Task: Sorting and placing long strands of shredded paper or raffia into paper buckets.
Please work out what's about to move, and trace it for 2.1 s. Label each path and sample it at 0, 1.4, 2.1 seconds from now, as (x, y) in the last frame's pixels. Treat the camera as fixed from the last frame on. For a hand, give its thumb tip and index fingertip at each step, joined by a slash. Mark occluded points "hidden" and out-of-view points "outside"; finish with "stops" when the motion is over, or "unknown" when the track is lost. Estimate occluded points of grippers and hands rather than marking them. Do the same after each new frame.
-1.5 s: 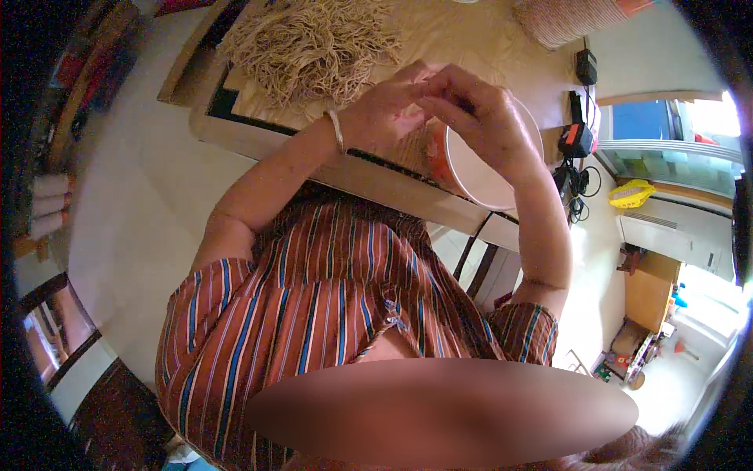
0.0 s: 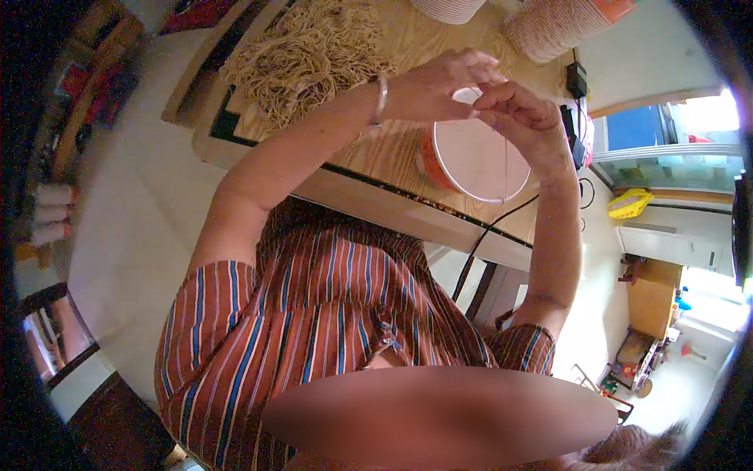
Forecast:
thin tan paper cord: (505, 135) (488, 113) (457, 115)
left hand: (481, 103)/(504, 83) (458, 108)/(448, 108) (454, 115)/(427, 121)
right hand: (482, 115)/(477, 106) (508, 128)/(508, 124) (459, 126)/(467, 90)

